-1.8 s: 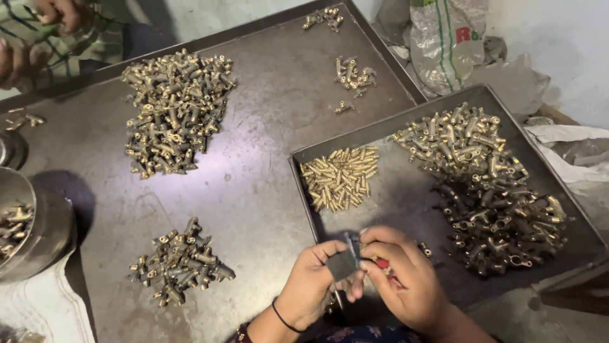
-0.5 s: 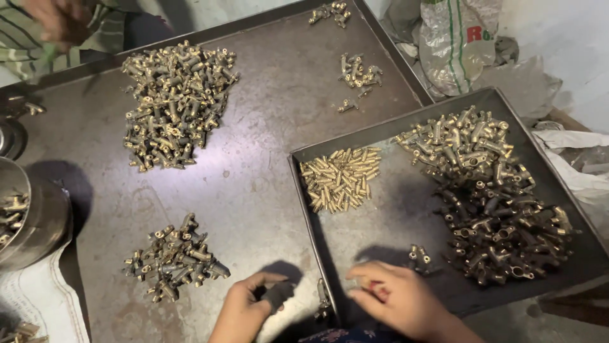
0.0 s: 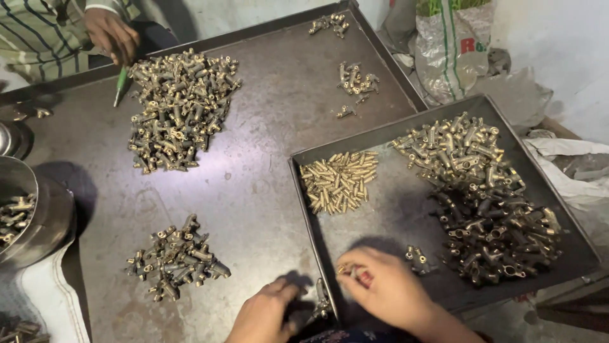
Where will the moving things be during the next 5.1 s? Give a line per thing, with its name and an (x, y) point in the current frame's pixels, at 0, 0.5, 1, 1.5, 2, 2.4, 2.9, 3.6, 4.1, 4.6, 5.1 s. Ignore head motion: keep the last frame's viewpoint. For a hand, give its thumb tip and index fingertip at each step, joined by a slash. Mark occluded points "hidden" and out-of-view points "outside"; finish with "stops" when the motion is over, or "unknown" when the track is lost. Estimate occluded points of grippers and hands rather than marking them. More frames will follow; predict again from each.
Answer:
red-handled hand tool: (363, 276) (376, 276) (375, 264) (357, 285) (377, 274) (388, 268) (356, 184) (390, 263) (376, 284) (368, 286) (379, 274)
brass T-shaped valve body: (322, 299) (322, 295) (288, 254) (310, 286) (266, 268) (237, 256) stops
brass T-shaped valve body: (284, 266) (278, 243) (272, 221) (272, 221) (272, 221) (289, 226) (305, 230) (305, 230) (305, 230) (305, 230) (310, 250)
small brass pin: hidden hidden hidden hidden hidden hidden hidden (338, 256) (341, 260) (344, 263) (347, 266)
left hand: (299, 317)/(302, 290) (306, 315)/(314, 305) (286, 269)/(285, 247) (321, 298)/(322, 259) (247, 275)/(237, 243) (288, 239)/(281, 228) (286, 259)/(292, 241) (326, 264)/(335, 255) (330, 289)/(333, 283) (331, 287)/(339, 268) (307, 269)/(306, 238)
right hand: (341, 284)/(340, 269) (357, 279)/(355, 267) (355, 269)/(353, 254) (336, 283)/(323, 271) (380, 271)/(375, 256) (370, 272)/(368, 266) (358, 195)/(366, 190) (361, 266)/(363, 247) (363, 278)/(361, 272) (349, 302)/(342, 288) (358, 275)/(357, 263)

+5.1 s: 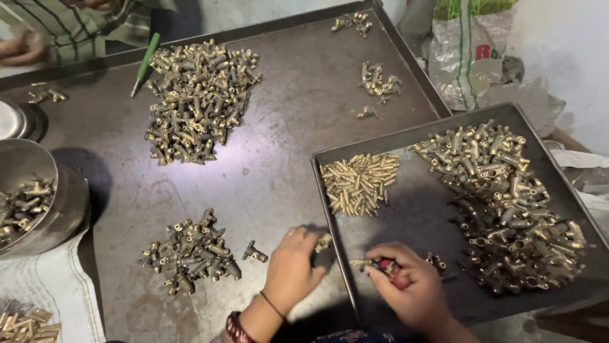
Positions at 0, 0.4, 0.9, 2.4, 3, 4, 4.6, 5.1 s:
red-handled hand tool: (392, 272) (372, 284) (433, 287) (461, 321) (506, 259) (401, 282) (373, 189) (395, 215)
brass T-shaped valve body: (323, 244) (336, 274) hidden hidden hidden hidden hidden hidden
brass T-shaped valve body: hidden hidden hidden (414, 234) (539, 253) (481, 248) (347, 206) (395, 229)
small brass pin: (360, 262) (348, 274) hidden hidden hidden hidden hidden hidden
left hand: (318, 263)/(319, 232) (329, 293)/(341, 263) (225, 247)/(231, 225) (402, 259)/(409, 248) (470, 245)/(472, 231) (433, 199)/(450, 199) (324, 209)/(332, 205) (384, 220)/(386, 217)
right hand: (370, 272)/(371, 259) (351, 280)/(351, 266) (408, 282)/(409, 262) (472, 307)/(443, 301) (502, 266)/(490, 245) (380, 271)/(380, 271) (389, 194)/(378, 188) (395, 223)/(396, 206)

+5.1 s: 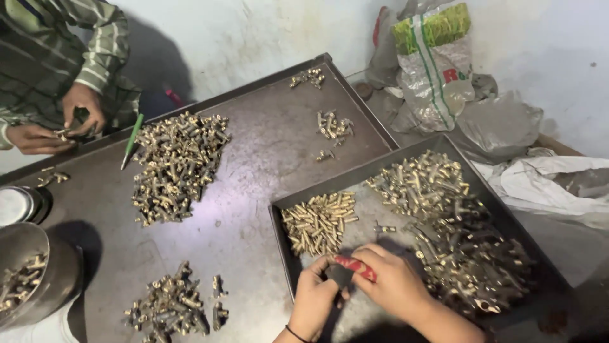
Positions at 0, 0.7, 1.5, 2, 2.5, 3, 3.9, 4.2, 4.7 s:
red-handled hand tool: (355, 267) (379, 303) (366, 300) (371, 275) (371, 230) (363, 296) (355, 301) (352, 302) (340, 253)
brass T-shaped valve body: (341, 286) (352, 324) (327, 295) (301, 302) (263, 298) (227, 295) stops
brass T-shaped valve body: (384, 229) (384, 229) (384, 229) (384, 229) (358, 246) (328, 266) (332, 285) (333, 291) (271, 278)
left hand: (345, 273)/(348, 268) (347, 305)/(347, 314) (316, 274)/(326, 262) (306, 313)/(308, 288) (259, 290)/(257, 263) (314, 263)/(322, 248) (346, 276)/(363, 269) (318, 281)/(327, 277) (263, 274)/(276, 263)
right hand: (356, 274)/(355, 257) (364, 314)/(364, 299) (353, 306)/(350, 289) (358, 286)/(361, 264) (379, 239)/(378, 231) (356, 308)/(362, 313) (331, 321)/(329, 290) (345, 321)/(338, 322) (353, 254)/(340, 244)

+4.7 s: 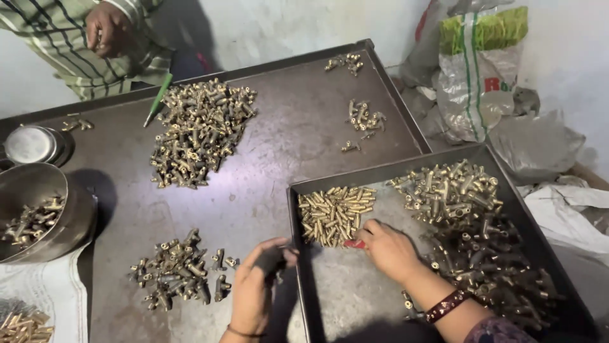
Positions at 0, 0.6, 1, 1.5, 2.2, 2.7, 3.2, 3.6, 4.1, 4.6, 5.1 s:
red-handled hand tool: (355, 245) (393, 288) (373, 301) (372, 280) (368, 289) (363, 296) (402, 287) (396, 305) (398, 311) (391, 305) (393, 302)
brass T-shaped valve body: (284, 259) (344, 306) (336, 325) (326, 309) (241, 327) (241, 327) (241, 327) (244, 324) (322, 322) (314, 301) (312, 300)
small brass pin: hidden (366, 288) (355, 290) (344, 291) (338, 288) hidden hidden hidden hidden hidden hidden
left hand: (276, 253)/(290, 245) (353, 287)/(360, 285) (348, 295)/(354, 299) (330, 279)/(347, 266) (309, 268)/(317, 252) (335, 285)/(345, 271) (205, 281)/(202, 261) (243, 341)/(235, 307) (314, 323)/(312, 302) (306, 321)/(306, 295) (292, 319)/(301, 291)
right hand: (368, 247)/(356, 235) (373, 295)/(375, 276) (363, 308)/(365, 292) (363, 284)/(352, 272) (351, 294)/(344, 281) (353, 297)/(356, 283) (383, 289)/(388, 281) (385, 315)/(388, 293) (384, 322)/(386, 299) (381, 320)/(383, 300) (383, 317)/(384, 294)

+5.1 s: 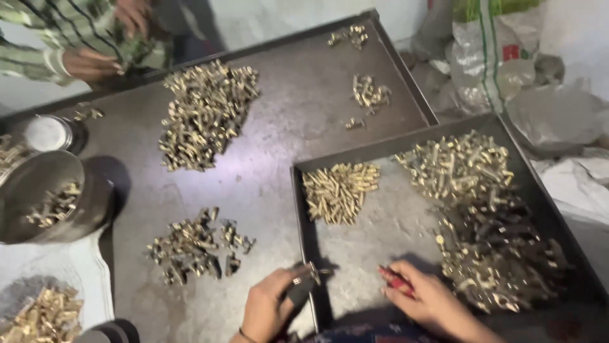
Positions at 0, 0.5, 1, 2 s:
red-handled hand tool: (397, 282) (382, 285) (369, 281) (342, 280)
brass T-shaped valve body: (311, 273) (297, 273) (317, 271) hidden
left hand: (296, 297)/(305, 270) (291, 281)/(297, 263) (322, 277)/(333, 260) (321, 222)/(331, 202)
right hand: (387, 296)/(388, 274) (386, 302)/(384, 287) (356, 295)/(355, 282) (337, 292)/(346, 297)

